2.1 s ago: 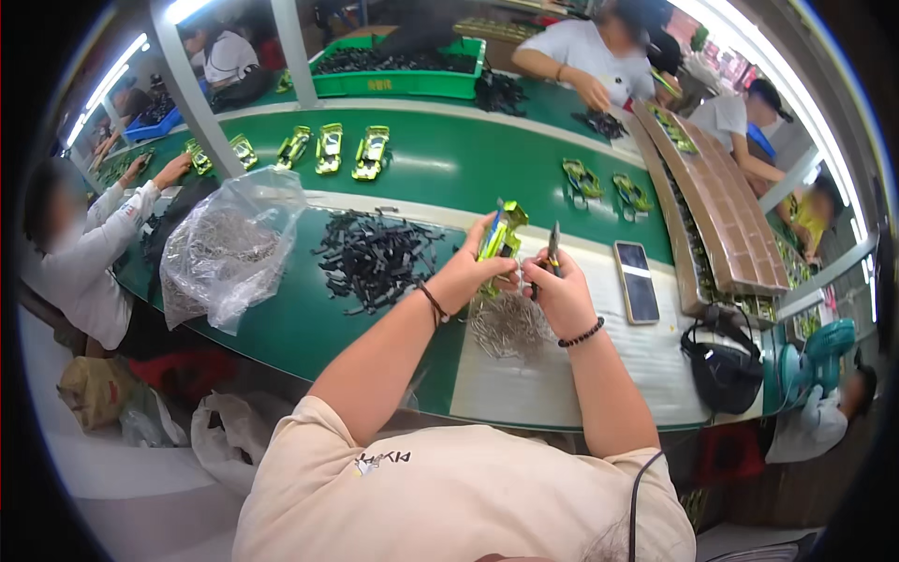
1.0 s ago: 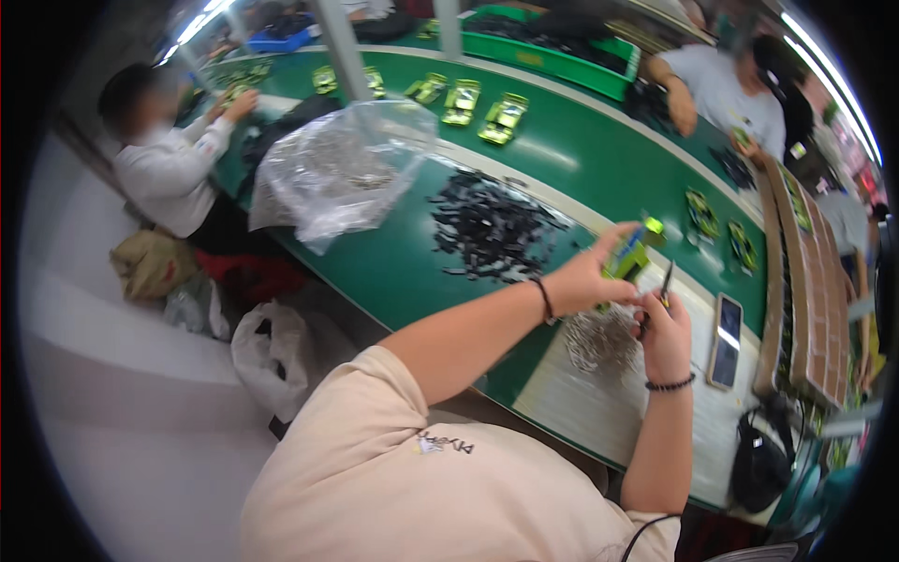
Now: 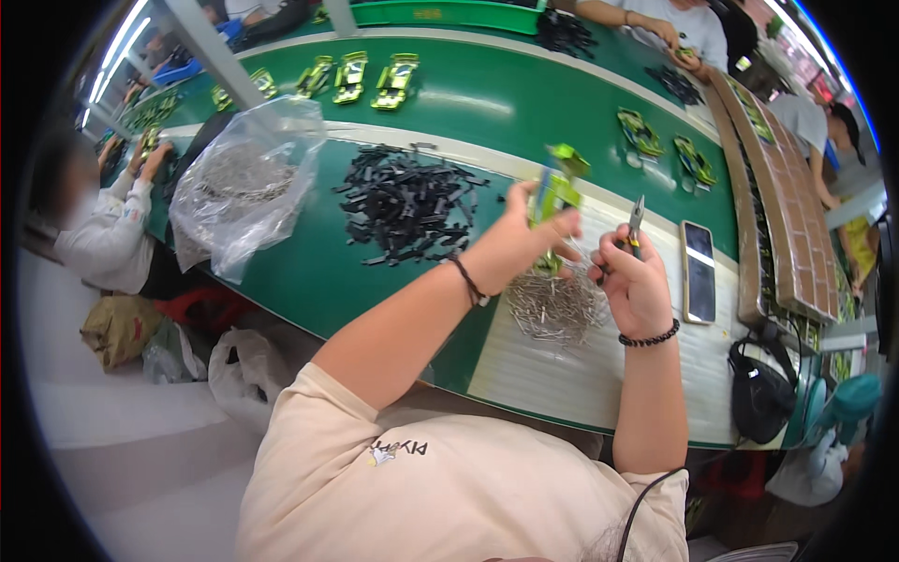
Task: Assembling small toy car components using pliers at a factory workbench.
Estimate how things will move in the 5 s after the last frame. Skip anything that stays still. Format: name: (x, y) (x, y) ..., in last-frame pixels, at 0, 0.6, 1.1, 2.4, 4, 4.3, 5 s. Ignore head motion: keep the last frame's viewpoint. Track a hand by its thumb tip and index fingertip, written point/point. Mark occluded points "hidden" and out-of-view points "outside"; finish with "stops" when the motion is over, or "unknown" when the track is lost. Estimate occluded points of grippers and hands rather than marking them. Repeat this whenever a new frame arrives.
needle-nose pliers with black and yellow handles: (632, 233) (619, 261) (626, 269) (571, 256) (617, 227) (663, 228) (650, 195)
green toy car shell: (555, 204) (568, 203) (572, 203) (547, 183) (416, 99) (371, 85) (371, 85)
left hand: (572, 216)/(548, 188) (542, 263)/(576, 193) (548, 266)/(576, 184) (539, 225)/(538, 165) (411, 101)/(415, 100) (471, 80)/(438, 81) (589, 130)/(586, 93)
right hand: (608, 248)/(622, 237) (576, 264)/(600, 259) (579, 265)/(603, 267) (566, 282)/(575, 264) (614, 245)/(621, 238) (643, 223)/(645, 221) (623, 209)/(633, 209)

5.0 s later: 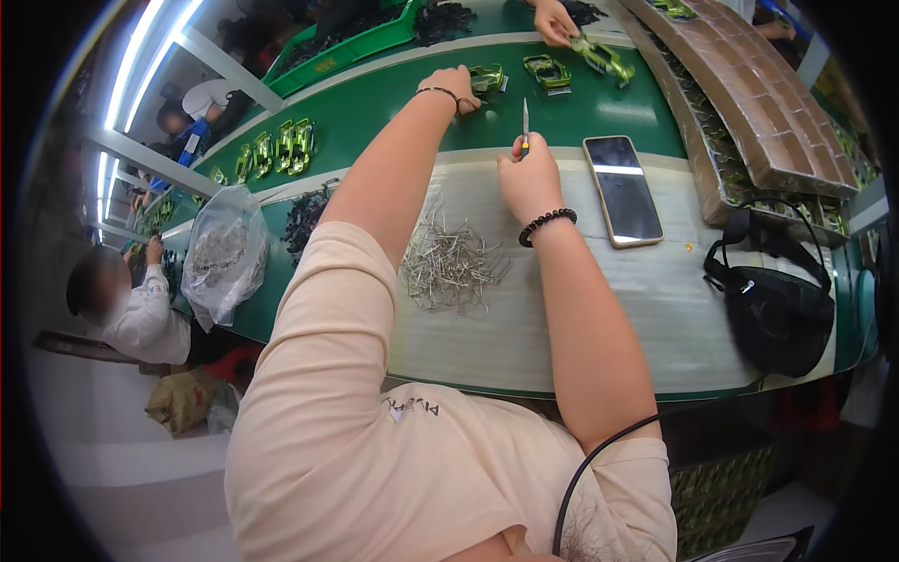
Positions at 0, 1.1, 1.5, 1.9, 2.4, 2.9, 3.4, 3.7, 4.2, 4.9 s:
needle-nose pliers with black and yellow handles: (525, 133) (493, 207) (465, 208) (479, 194) (478, 173) (467, 208) (462, 203) (462, 204) (462, 206) (492, 192)
green toy car shell: (485, 80) (367, 177) (371, 180) (366, 174) (397, 183) stops
left hand: (475, 102)/(462, 71) (346, 174)/(389, 157) (360, 183)/(394, 161) (372, 192)/(365, 149) (397, 226)/(395, 150) (395, 240)/(393, 149) (399, 238)/(393, 151) (400, 237)/(394, 151) (409, 225)/(392, 151) (416, 218)/(381, 150)
right hand: (502, 160)/(515, 155) (503, 232)/(512, 226) (482, 233)/(481, 224) (481, 230)/(486, 214) (444, 218)/(464, 197) (431, 234)/(446, 222) (427, 232)/(442, 219) (430, 235)/(442, 220) (429, 232)/(442, 221) (456, 220)/(481, 198)

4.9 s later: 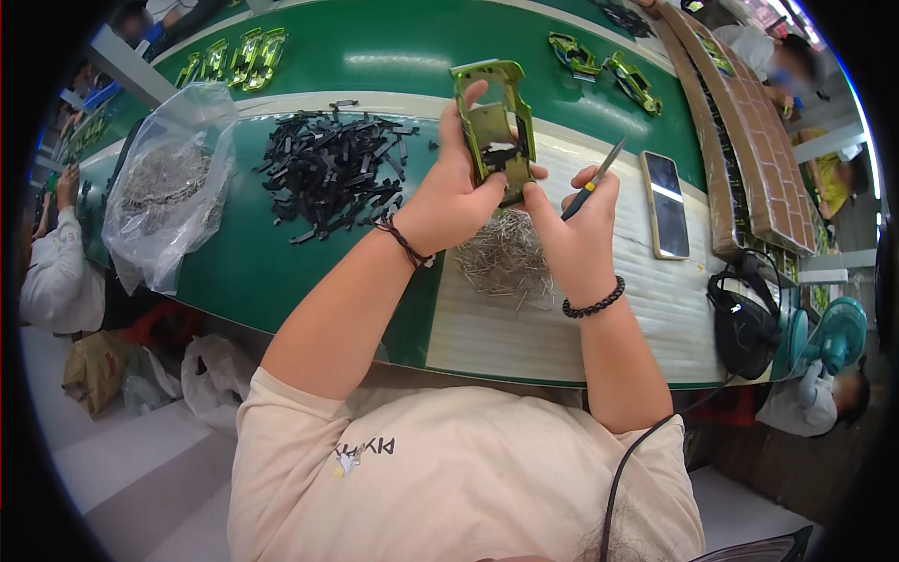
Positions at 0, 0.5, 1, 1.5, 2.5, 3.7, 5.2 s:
needle-nose pliers with black and yellow handles: (593, 181) (528, 192) (525, 195) (532, 204) (525, 205) (515, 189) (580, 150)
green toy car shell: (496, 131) (469, 112) (477, 114) (498, 131) (485, 129) (281, 51) (281, 51)
green toy car shell: (573, 55) (573, 55) (573, 55) (573, 55) (573, 55) (573, 55) (454, 123)
left hand: (500, 181)/(485, 85) (474, 159)/(451, 76) (481, 161)/(455, 76) (485, 177)/(482, 91) (485, 175)/(473, 93) (369, 20)/(364, 1) (411, 68)/(474, 81)
right hand: (539, 196)/(576, 182) (524, 222)/(536, 203) (522, 225)/(533, 201) (541, 229)/(537, 194) (532, 226)/(529, 193) (525, 211)/(525, 196) (552, 180)/(558, 167)

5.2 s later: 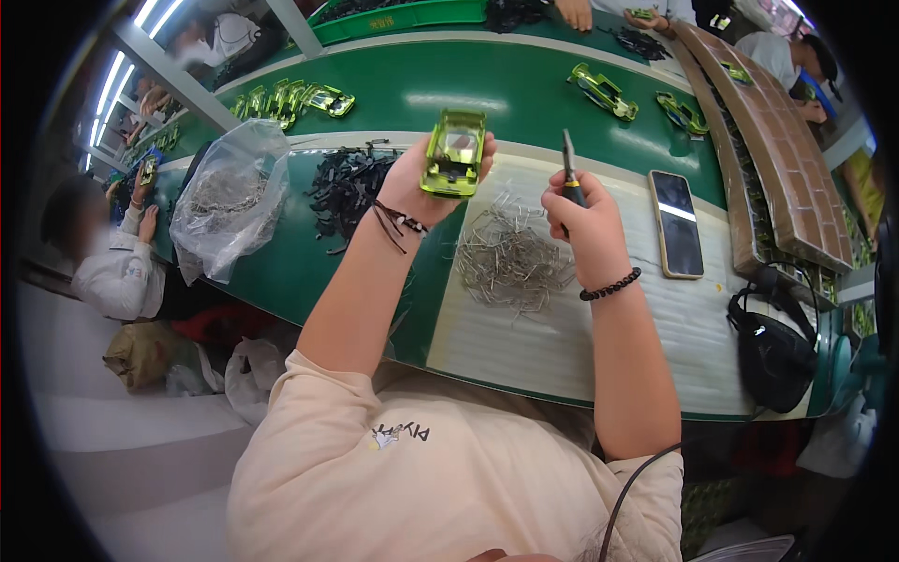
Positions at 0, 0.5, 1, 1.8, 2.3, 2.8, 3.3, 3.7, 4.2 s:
needle-nose pliers with black and yellow handles: (570, 171) (558, 195) (555, 199) (561, 195) (566, 195) (583, 185) (571, 192) (571, 194) (552, 203)
green toy car shell: (454, 155) (507, 175) (505, 165) (506, 164) (533, 180) (522, 175) (508, 165) stops
left hand: (422, 112)/(475, 119) (480, 190)/(513, 156) (490, 202)/(498, 141) (500, 210)/(485, 126) (519, 234)/(505, 140) (512, 226)/(497, 135) (490, 210)/(492, 140) (489, 208)/(491, 135) (506, 206)/(496, 133)
right hand: (545, 201)/(553, 189) (521, 212)/(536, 199) (524, 215)/(537, 196) (532, 215)/(542, 195) (537, 214)/(553, 197) (550, 207)/(563, 198) (531, 209)/(547, 198) (530, 210)/(546, 198) (524, 222)/(533, 200)

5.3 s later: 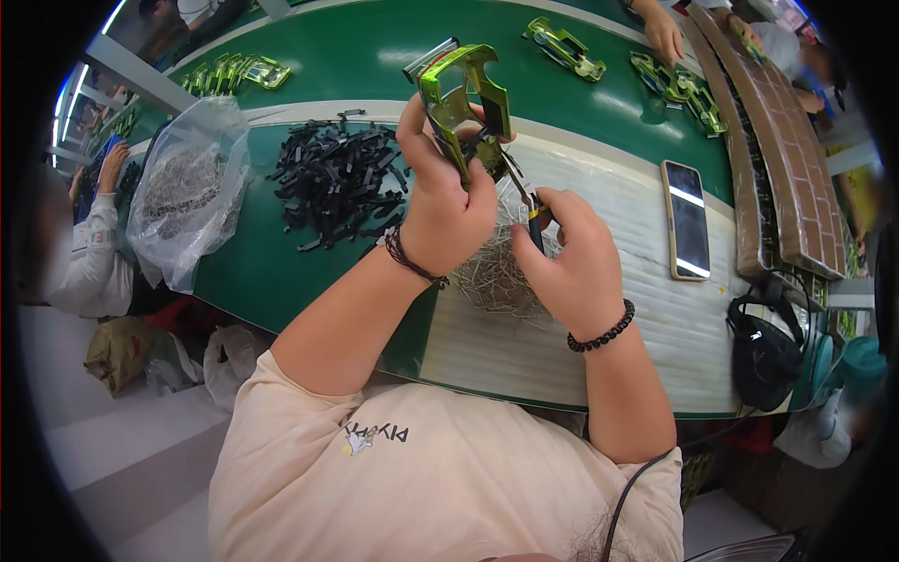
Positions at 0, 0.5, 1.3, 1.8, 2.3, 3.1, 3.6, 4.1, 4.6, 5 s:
needle-nose pliers with black and yellow handles: (528, 204) (533, 205) (539, 213) (574, 194) (503, 179) (518, 190) (490, 207) (492, 206) (523, 196) (585, 171)
green toy car shell: (465, 115) (482, 120) (508, 128) (334, 43) (300, 61) stops
green toy car shell: (565, 49) (565, 49) (565, 49) (565, 49) (565, 49) (565, 49) (565, 49) (659, 63) (809, 318) hidden
left hand: (473, 164)/(437, 92) (479, 172)/(461, 88) (485, 183)/(485, 94) (335, 67)/(335, 45) (305, 50)/(293, 47) unknown
right hand: (522, 232)/(534, 205) (534, 234)/(540, 201) (548, 237)/(544, 197) (584, 216)/(583, 200) (537, 204)/(525, 189) (547, 216)/(540, 200) (530, 224)/(513, 208) (524, 224)/(512, 210) (545, 224)/(535, 203) (569, 195)/(575, 182)

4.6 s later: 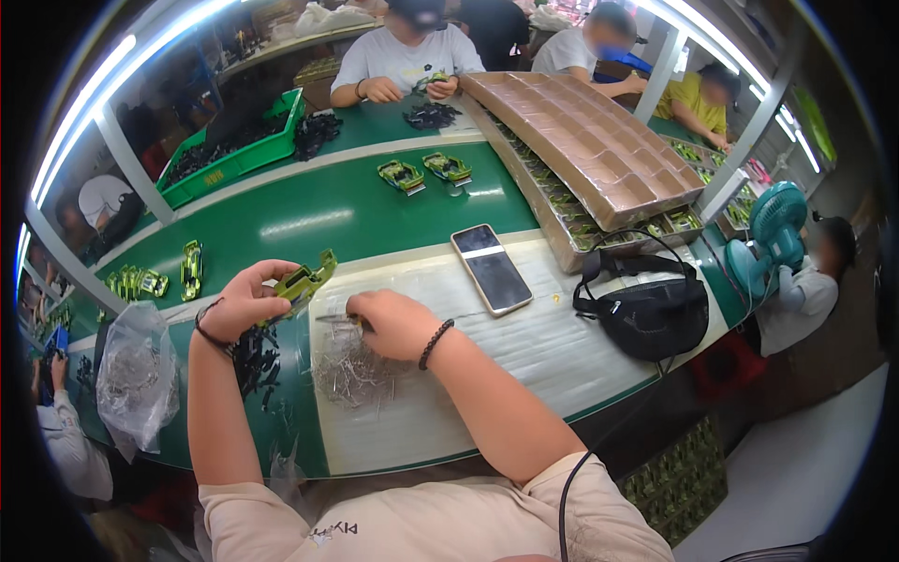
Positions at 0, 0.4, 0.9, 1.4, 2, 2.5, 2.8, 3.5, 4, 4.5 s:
needle-nose pliers with black and yellow handles: (346, 319) (373, 281) (392, 253) (375, 281) (355, 322) (354, 324) (345, 324) (343, 318) (351, 313) (349, 313)
green toy car shell: (299, 287) (244, 289) (245, 298) (270, 306) (268, 299) (276, 295) (282, 291) (248, 288) stops
left hand: (287, 306)/(296, 271) (290, 303)/(258, 252) (284, 288)/(262, 254) (285, 280)/(313, 276) (299, 328)/(310, 260) (314, 322)/(313, 257) (330, 312)/(314, 255) (308, 301)/(263, 259) stops
right hand: (370, 331)/(357, 320) (371, 303)/(371, 292) (367, 276)/(376, 264) (349, 300)/(358, 288) (340, 328)/(336, 315) (347, 332)/(337, 318) (347, 331)/(337, 319) (346, 336)/(356, 315) (351, 334)/(358, 319) (356, 334)/(361, 319)

